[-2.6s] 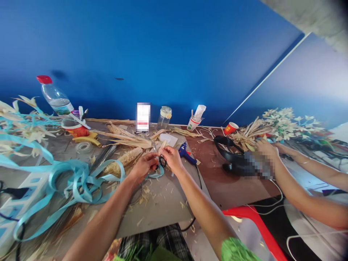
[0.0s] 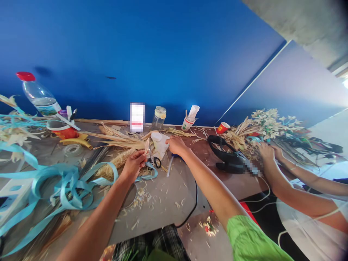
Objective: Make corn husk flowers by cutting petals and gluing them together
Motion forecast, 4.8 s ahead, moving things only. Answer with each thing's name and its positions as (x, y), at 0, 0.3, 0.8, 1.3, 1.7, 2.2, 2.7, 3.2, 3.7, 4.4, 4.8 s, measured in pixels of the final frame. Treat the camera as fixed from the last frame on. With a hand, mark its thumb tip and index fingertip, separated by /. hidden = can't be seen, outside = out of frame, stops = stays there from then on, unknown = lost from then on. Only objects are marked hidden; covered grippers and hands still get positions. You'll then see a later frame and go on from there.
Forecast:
small corn husk flower: (147, 147) (146, 147) (146, 147) (144, 145) (143, 145) (141, 143) (137, 141) (141, 144) (139, 144) (136, 143) (136, 143)
wide pale corn husk piece: (159, 143) (159, 143) (156, 145) (153, 140) (152, 142) (152, 144) (149, 147) (164, 140) (183, 135) (165, 141) (165, 141)
thin corn husk strip: hidden hidden hidden hidden hidden hidden hidden hidden (145, 157) (145, 153) (148, 150)
left hand: (148, 155)/(148, 155) (149, 155)/(148, 153) (148, 154)/(147, 153) (147, 153)/(144, 153) (146, 153)/(144, 151) (143, 151)/(141, 149) (141, 150)/(138, 148) (144, 152)/(143, 151) (144, 151)/(142, 151) (140, 150)/(139, 149) (141, 150)/(139, 149)
right hand: (171, 146)/(166, 145) (168, 145)/(166, 147) (153, 146)/(156, 146) (157, 145)/(157, 145) (156, 146)/(155, 148) (157, 150)/(153, 151) (155, 153)/(151, 152) (165, 145)/(164, 145) (182, 139)/(180, 139) (148, 158)/(147, 158) (156, 149)/(153, 156)

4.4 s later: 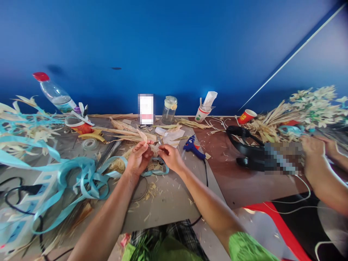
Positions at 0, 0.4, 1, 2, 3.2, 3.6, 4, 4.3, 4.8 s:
small corn husk flower: (144, 138) (144, 137) (148, 137) (154, 140) (160, 143) (161, 143) (161, 144) (159, 144) (152, 145)
thin corn husk strip: (154, 147) (156, 144) (161, 141) (161, 145) (162, 146) (164, 141) (157, 137) (157, 136) (187, 135)
left hand: (148, 145)/(147, 143) (149, 145)/(147, 143) (152, 146)/(150, 144) (156, 149)/(154, 147) (159, 150)/(159, 149) (160, 150)/(159, 149) (160, 151)/(160, 150) (160, 151)/(159, 151) (155, 151)/(154, 151)
right hand: (158, 152)/(156, 152) (165, 143)/(162, 150) (174, 137)/(171, 146) (167, 143)/(161, 151) (164, 147)/(165, 150) (163, 147)/(164, 150) (164, 149)/(164, 152) (164, 148)/(165, 152) (193, 134)/(195, 138)

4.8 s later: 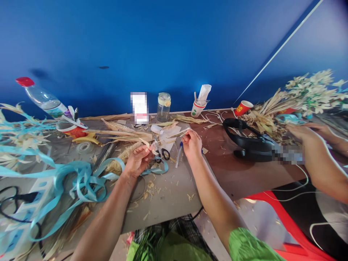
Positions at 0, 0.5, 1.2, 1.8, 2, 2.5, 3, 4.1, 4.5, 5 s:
small corn husk flower: (147, 144) (142, 140) (148, 139) (156, 143) (149, 139) (145, 139) (148, 139) (146, 139) (151, 140) (154, 142)
thin corn husk strip: (183, 132) (188, 130) (159, 139) (161, 143) (156, 142) (156, 143) (157, 144) (156, 144) (157, 145) (160, 146)
right hand: (188, 130)/(190, 135) (195, 127)/(196, 133) (168, 138)/(168, 136) (162, 143)/(161, 144) (162, 144)/(161, 141) (162, 144)/(163, 145) (168, 138)/(168, 149) (162, 144)/(161, 147) (163, 145)/(163, 145) (164, 144)/(164, 144)

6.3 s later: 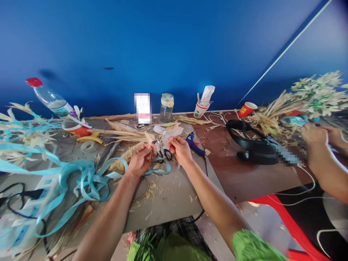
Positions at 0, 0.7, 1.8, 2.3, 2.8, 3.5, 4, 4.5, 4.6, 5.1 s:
right hand: (169, 138)/(170, 140) (171, 138)/(173, 137) (168, 142)/(167, 138) (169, 139)/(169, 144) (174, 137)/(170, 141) (167, 144)/(167, 145) (173, 138)/(174, 149) (168, 141)/(167, 139) (167, 144)/(166, 141) (166, 143)/(165, 145)

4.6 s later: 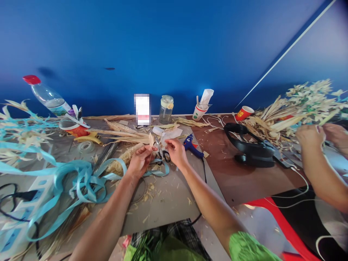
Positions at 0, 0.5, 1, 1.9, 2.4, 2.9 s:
small corn husk flower: (151, 141) (147, 140) (148, 140) (155, 142) (150, 140) (160, 144)
left hand: (153, 148)/(153, 150) (151, 148)/(150, 150) (152, 148)/(151, 149) (156, 150)/(156, 151) (153, 148)/(151, 149) (159, 152)/(157, 153)

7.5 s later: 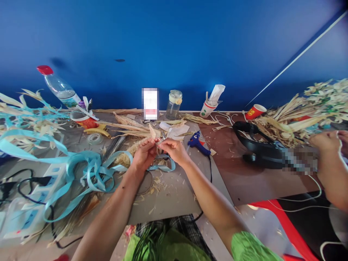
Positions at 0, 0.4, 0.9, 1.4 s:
small corn husk flower: (153, 134) (160, 136) (165, 139) (163, 137)
left hand: (156, 142)/(156, 142) (161, 144)/(162, 144) stops
right hand: (162, 143)/(160, 146) (166, 140)/(164, 140) (166, 144)/(165, 146) (172, 142)/(167, 142)

